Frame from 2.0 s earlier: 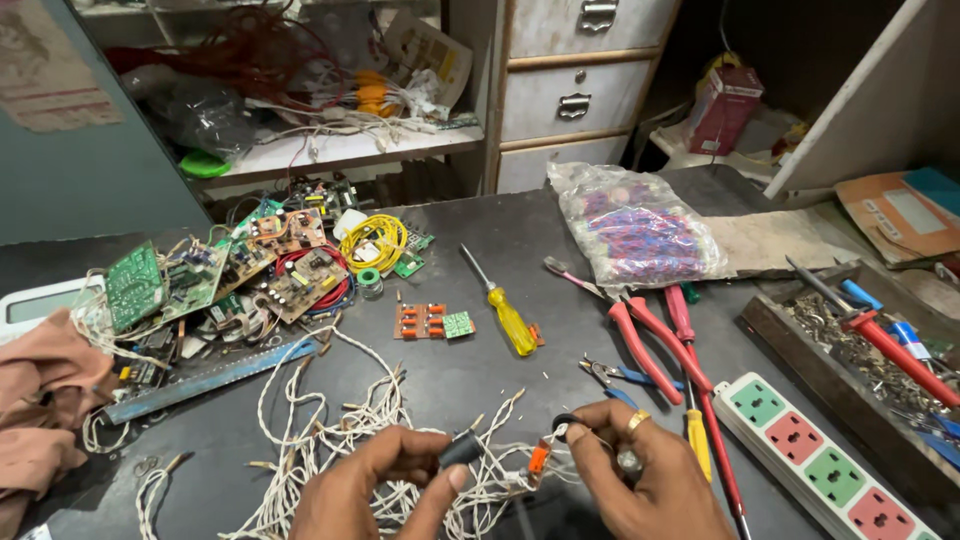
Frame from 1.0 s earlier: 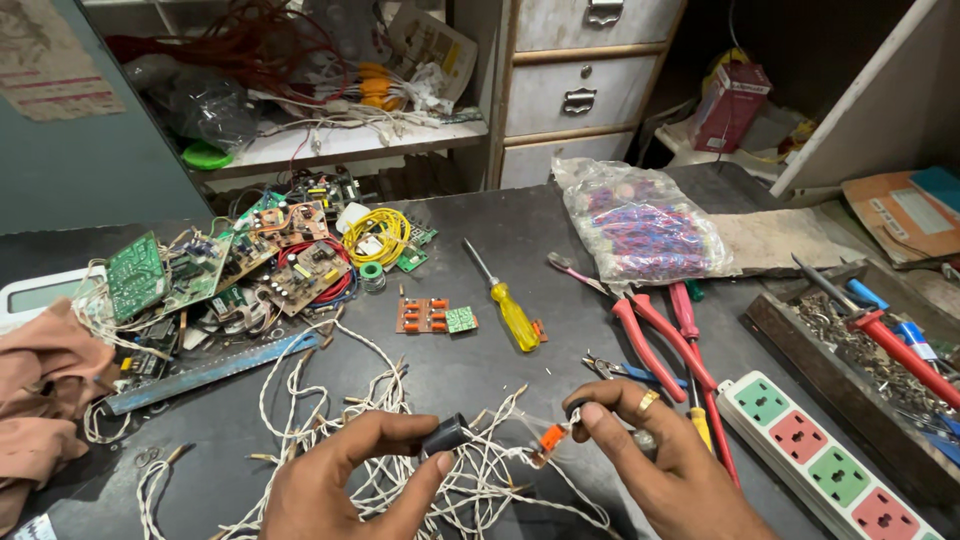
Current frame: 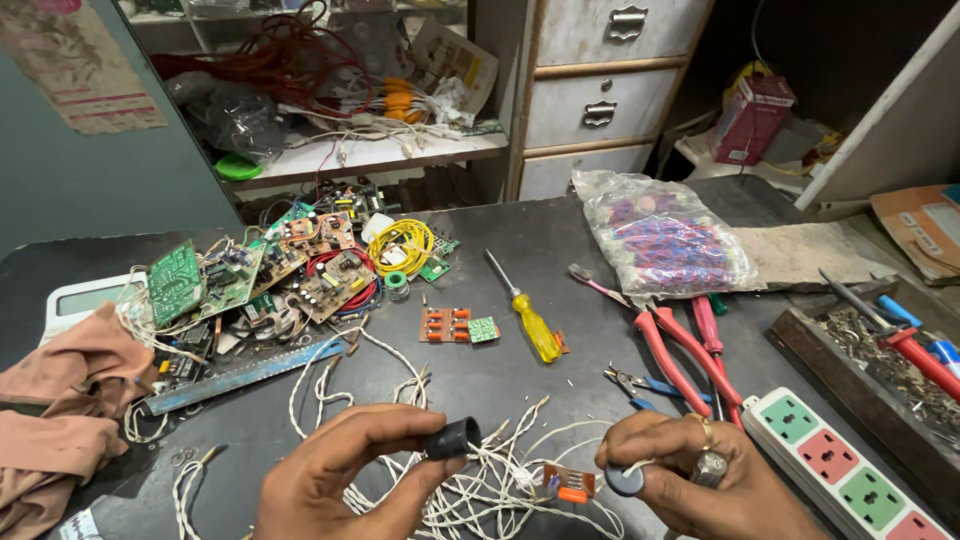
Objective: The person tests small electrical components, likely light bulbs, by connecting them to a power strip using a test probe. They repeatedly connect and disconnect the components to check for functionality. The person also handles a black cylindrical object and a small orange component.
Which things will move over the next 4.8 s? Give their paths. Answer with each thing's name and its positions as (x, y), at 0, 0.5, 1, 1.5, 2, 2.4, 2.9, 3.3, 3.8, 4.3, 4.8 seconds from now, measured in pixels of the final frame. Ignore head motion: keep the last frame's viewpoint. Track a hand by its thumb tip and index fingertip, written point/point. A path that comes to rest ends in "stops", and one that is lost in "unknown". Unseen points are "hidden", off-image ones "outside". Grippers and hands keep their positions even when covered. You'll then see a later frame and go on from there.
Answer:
black cylindrical housing: (453, 440) (455, 442) (463, 453) (465, 461) (473, 455) (475, 454) (478, 444) (480, 445) (492, 485) (474, 489) (473, 497)
small circuit board with orange capacitor: (569, 484) (576, 494) (577, 497) (582, 498) (602, 477) (609, 474) (611, 459) (611, 462) (597, 475) (572, 487) (576, 480)
round black cap: (624, 478) (622, 492) (622, 493) (630, 491) (651, 470) (654, 463) (650, 441) (648, 441) (645, 447) (619, 473) (624, 479)
left hand: (441, 469)/(433, 420) (436, 470)/(434, 421) (440, 478)/(440, 427) (439, 483)/(442, 424) (450, 490)/(452, 436) (458, 488)/(452, 439) (470, 489)/(460, 433) (471, 488)/(461, 441) (531, 525)/(524, 442) (534, 495)/(527, 474) (524, 506)/(519, 482)
right hand: (643, 482)/(623, 458) (634, 497)/(616, 475) (634, 495)/(613, 473) (643, 490)/(622, 469) (669, 475)/(645, 443) (674, 468)/(649, 436) (664, 448)/(638, 431) (660, 450)/(635, 435) (658, 464)/(642, 434) (633, 479)/(621, 455) (638, 480)/(629, 466)

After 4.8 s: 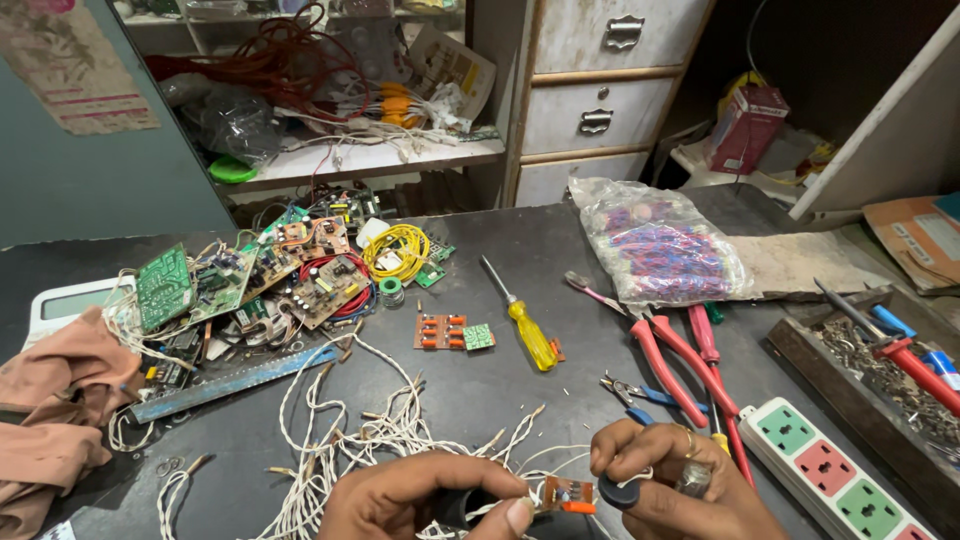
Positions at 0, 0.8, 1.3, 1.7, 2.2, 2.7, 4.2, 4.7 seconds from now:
tangled white string-light wires: (375, 447) (375, 447) (375, 447) (375, 447) (375, 447) (373, 459) (422, 456) (426, 449)
black cylindrical housing: (466, 509) (472, 521) (461, 513) (430, 489) (417, 471) (417, 471) (490, 460) (445, 438)
small circuit board with orange capacitor: (569, 496) (571, 509) (564, 497) (544, 457) (465, 525) (465, 525) hidden outside
round black cap: (619, 489) (601, 490) (602, 475) (578, 443) (547, 488) hidden hidden hidden
left hand: (518, 517)/(514, 492) (516, 537)/(521, 500) (515, 517)/(514, 491) (491, 469)/(482, 465) (480, 539)/(396, 425) (399, 505)/(378, 457) (352, 472)/(340, 440) (451, 509)/(394, 464)
right hand: (634, 490)/(625, 476) (607, 498)/(605, 475) (613, 486)/(601, 461) (601, 455)/(590, 471) (570, 483)/(562, 471) (615, 429)/(590, 429) (638, 417)/(606, 428) (636, 424)/(605, 432)

